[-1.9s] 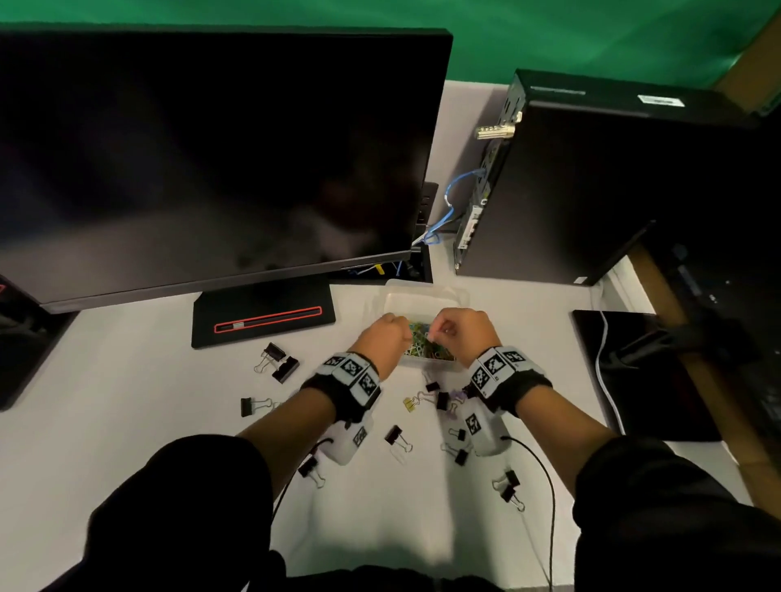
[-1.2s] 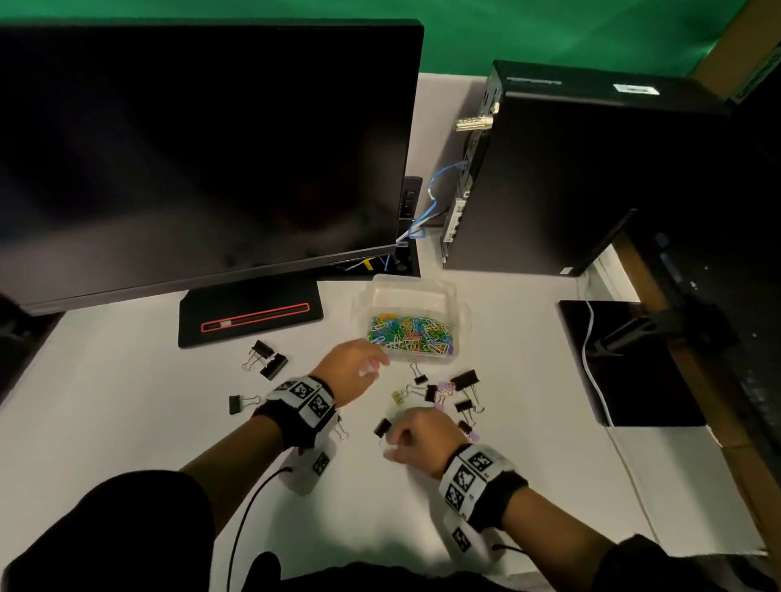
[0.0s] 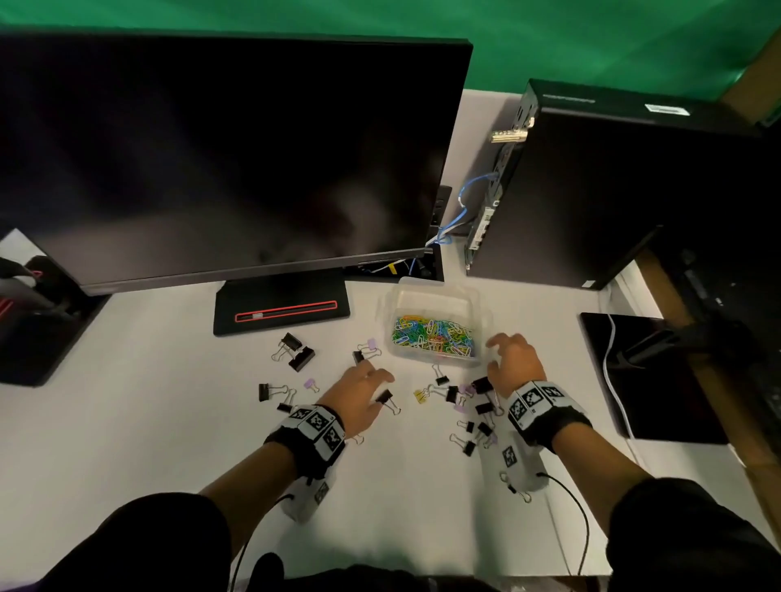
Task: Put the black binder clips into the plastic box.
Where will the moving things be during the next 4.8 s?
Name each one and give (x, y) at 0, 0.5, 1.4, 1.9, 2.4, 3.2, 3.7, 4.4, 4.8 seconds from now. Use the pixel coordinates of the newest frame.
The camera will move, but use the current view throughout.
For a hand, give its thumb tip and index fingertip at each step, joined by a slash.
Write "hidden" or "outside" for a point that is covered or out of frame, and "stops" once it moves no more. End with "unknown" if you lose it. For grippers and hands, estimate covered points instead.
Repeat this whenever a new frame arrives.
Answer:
large black binder clip: (482, 385) (485, 393) (498, 407) (498, 408) (500, 407) (482, 396) (471, 398) stops
black binder clip: (265, 392) (265, 392) (265, 392) (265, 392) (265, 392) (265, 392) (270, 394) (301, 412) (301, 412)
left hand: (378, 398)/(392, 375) (438, 430)/(456, 397) (452, 400)/(465, 378) (457, 384)/(456, 382) (454, 398)/(456, 385) (366, 336)/(397, 313) (286, 402)/(283, 376) (304, 362)/(315, 343) (318, 356)/(323, 347)
right hand: (496, 362)/(489, 347) (488, 394)/(492, 387) (511, 409)/(507, 394) (513, 479)/(515, 456) (488, 430)/(504, 397) (470, 398)/(470, 379) (350, 431)/(347, 407) (395, 413)/(396, 391) (375, 387)/(371, 370)

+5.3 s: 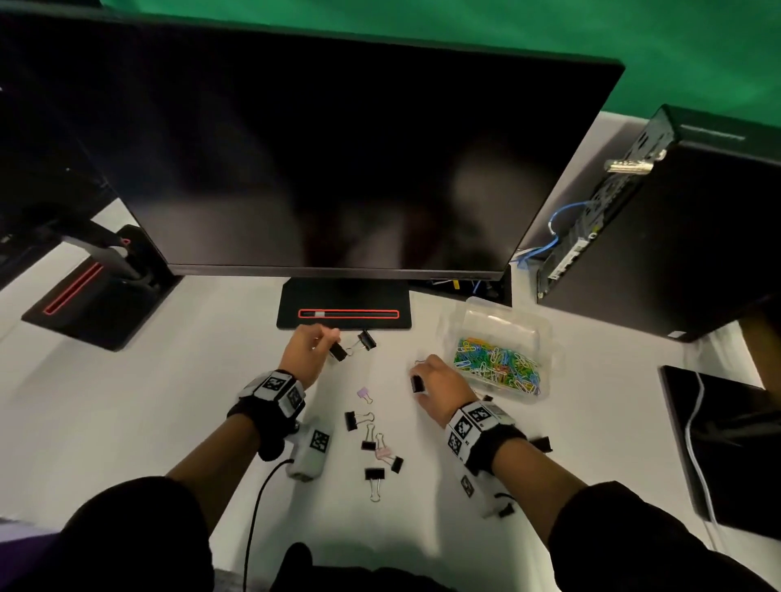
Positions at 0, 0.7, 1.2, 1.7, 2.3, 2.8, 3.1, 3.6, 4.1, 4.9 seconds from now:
large black binder clip: (338, 352) (368, 341) (361, 344) (385, 352) (499, 319) (499, 324) (503, 327) (491, 313) stops
large black binder clip: (541, 444) (541, 444) (525, 438) (531, 443) (546, 325) (524, 326) (528, 330) (509, 331) stops
black binder clip: (417, 383) (558, 427) hidden hidden hidden hidden hidden hidden hidden hidden
small purple binder clip: (429, 362) (429, 362) (429, 362) (429, 362) (429, 362) (429, 362) (429, 362) (429, 362) (429, 362) (426, 420)
left hand: (337, 329)/(340, 345) (381, 351)/(370, 328) (366, 348)/(358, 332) (391, 355)/(391, 348) (492, 317)/(508, 315) (488, 328)/(514, 317) (494, 322)/(513, 318) (418, 331)/(447, 332) (390, 413)/(386, 369) (422, 413)/(433, 406)
right hand: (420, 391)/(412, 370) (540, 425)/(544, 420) (505, 446)/(536, 446) (502, 453)/(532, 443) (542, 334)/(545, 331) (524, 336)/(514, 324) (543, 337)/(526, 327) (525, 350)/(513, 335) (535, 388)/(519, 383) (540, 490)/(545, 446)

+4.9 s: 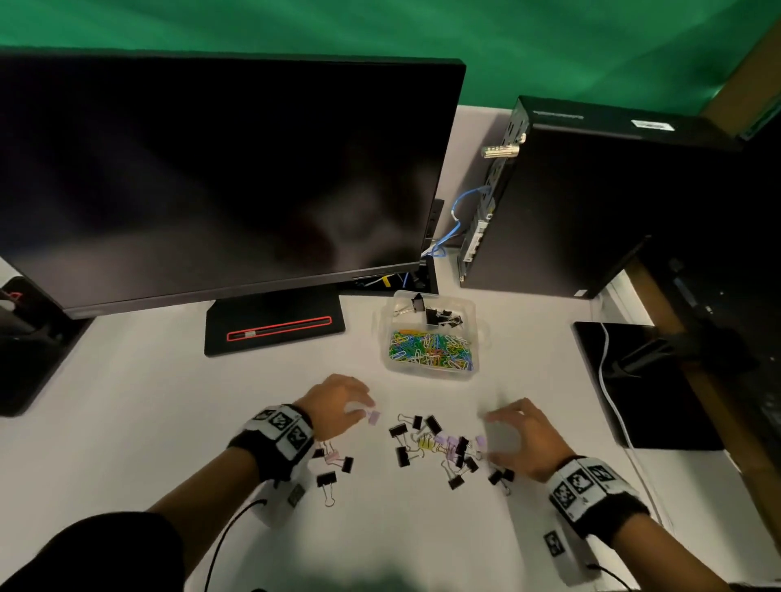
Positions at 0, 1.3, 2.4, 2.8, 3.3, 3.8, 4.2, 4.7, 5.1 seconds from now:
small purple binder clip: (372, 416) (381, 394) stops
bunch of black and coloured binder clips: (427, 443) (407, 436) (456, 417) (466, 408) (472, 354) (447, 293) (434, 312) stops
left hand: (364, 409)/(376, 401) (391, 447)/(397, 416) (403, 335)/(407, 332) (412, 307)/(422, 296) (421, 328)/(414, 320) (401, 322)/(414, 304) (364, 330)/(383, 307) (381, 396)/(375, 367) (402, 450)/(399, 423)
right hand: (483, 455)/(483, 414) (413, 451)/(405, 423) (450, 422)/(450, 423) (469, 408)/(459, 411) (472, 357)/(464, 360) (448, 297)/(441, 293) (461, 305)/(440, 300) (466, 338)/(448, 320) (445, 429)/(437, 422)

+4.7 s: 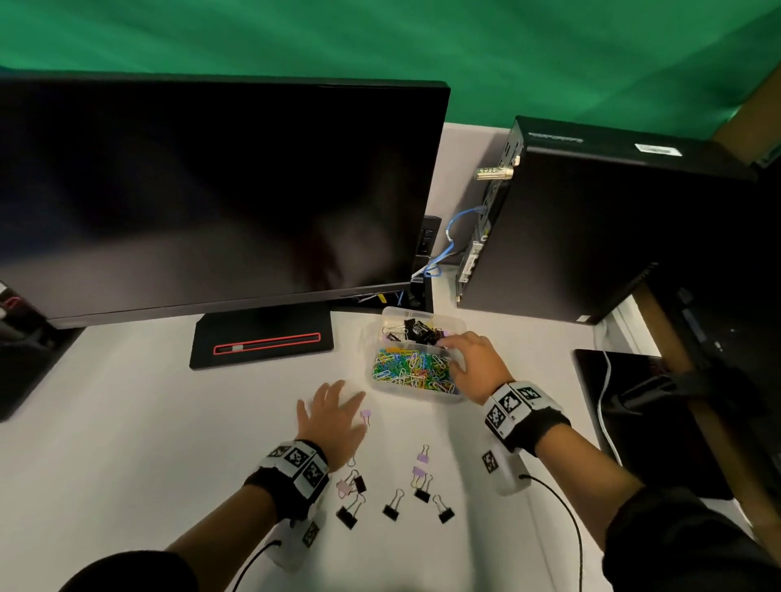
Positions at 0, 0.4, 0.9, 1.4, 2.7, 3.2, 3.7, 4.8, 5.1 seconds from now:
black binder clip: hidden hidden hidden hidden (366, 470) (366, 470) (366, 470) (347, 469) (356, 476)
pink binder clip: (344, 487) (344, 487) (344, 487) (344, 487) (344, 487) (344, 487) (344, 487) (396, 496) (429, 364)
bunch of black and purple binder clips: (402, 498) (407, 496) (395, 505) (399, 491) (441, 450) (457, 324) (435, 333) stops
left hand: (363, 420)/(360, 389) (378, 482)/(380, 449) (340, 548)/(346, 435) (388, 517)/(387, 466) (394, 337)/(404, 341) (389, 314)/(394, 302) (363, 382)/(375, 382) (358, 468)/(350, 451) (355, 464)/(354, 459)
right hand: (454, 364)/(437, 344) (426, 460)/(420, 451) (447, 549)/(437, 457) (390, 523)/(390, 465) (444, 468)/(439, 475) (455, 349)/(450, 343) (452, 327)/(437, 321) (392, 500)/(382, 488) (430, 370)/(424, 362)

